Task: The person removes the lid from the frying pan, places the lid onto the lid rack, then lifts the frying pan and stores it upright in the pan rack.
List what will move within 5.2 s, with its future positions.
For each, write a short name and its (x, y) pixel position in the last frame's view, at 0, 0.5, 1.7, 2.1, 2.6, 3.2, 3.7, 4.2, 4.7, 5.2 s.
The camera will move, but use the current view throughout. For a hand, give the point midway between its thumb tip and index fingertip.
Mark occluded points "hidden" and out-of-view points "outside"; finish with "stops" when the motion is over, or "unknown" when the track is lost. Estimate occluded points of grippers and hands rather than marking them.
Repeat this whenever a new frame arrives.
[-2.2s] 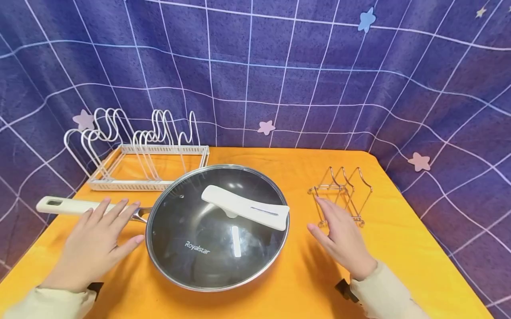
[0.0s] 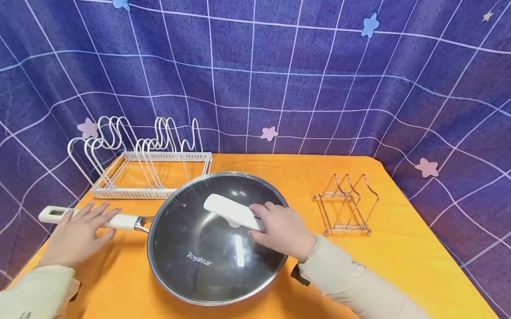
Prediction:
glass pan lid with white handle: (219, 236) (219, 235) (220, 236) (219, 236) (219, 236) (219, 236) (219, 232) (222, 228) (224, 225) (223, 221)
right hand: (246, 220) (247, 221) (246, 219) (245, 219) (246, 218) (247, 219) (249, 216) (253, 215) (257, 213) (259, 213)

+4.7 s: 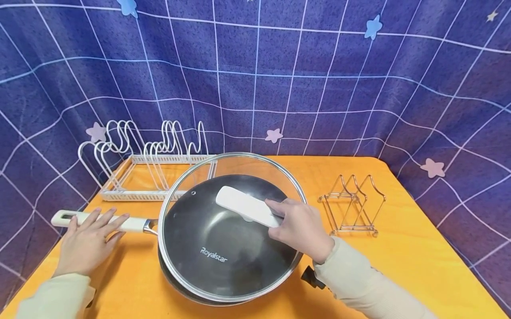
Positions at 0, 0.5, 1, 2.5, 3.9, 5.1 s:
glass pan lid with white handle: (232, 226) (232, 222) (239, 218) (262, 199) (296, 194) (344, 187)
left hand: (120, 225) (120, 224) (120, 224) (145, 217) (166, 224) (198, 222)
right hand: (264, 213) (266, 213) (275, 211) (295, 202) (326, 205) (375, 203)

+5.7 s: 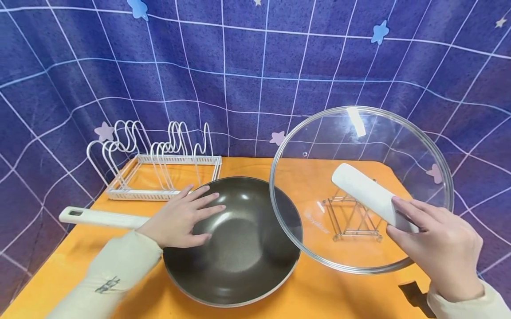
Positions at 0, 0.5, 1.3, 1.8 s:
glass pan lid with white handle: (361, 190) (376, 186) (405, 190) (413, 187)
left hand: (211, 221) (225, 218) (248, 217) (257, 221)
right hand: (392, 208) (409, 209) (436, 215) (441, 209)

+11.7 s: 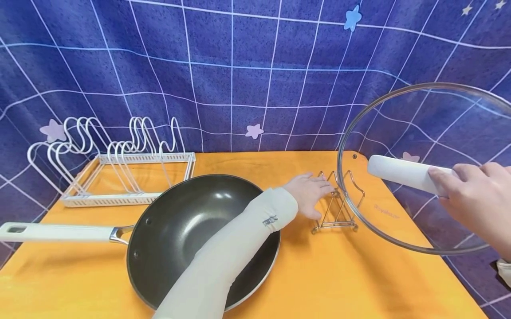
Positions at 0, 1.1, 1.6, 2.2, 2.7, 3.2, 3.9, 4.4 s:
glass pan lid with white handle: (436, 168) (431, 178) (430, 180) (430, 184) (428, 183) (420, 181) (412, 180) (409, 179)
right hand: (434, 178) (428, 188) (425, 190) (427, 196) (427, 197) (421, 188) (407, 184) (402, 183)

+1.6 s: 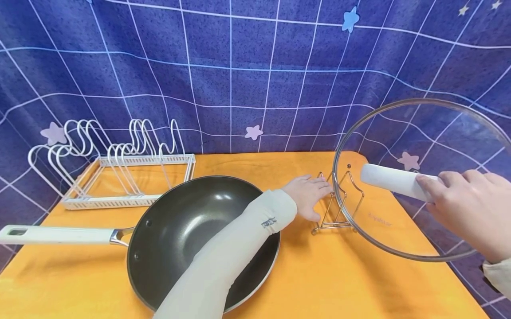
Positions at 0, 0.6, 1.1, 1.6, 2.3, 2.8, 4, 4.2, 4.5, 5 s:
glass pan lid with white handle: (428, 180) (428, 184) (426, 182) (418, 181) (411, 180) (407, 179) (399, 171) (396, 171) (392, 168) (388, 167)
right hand: (423, 189) (426, 195) (425, 196) (419, 188) (405, 184) (400, 183) (396, 172) (393, 170) (389, 172) (387, 170)

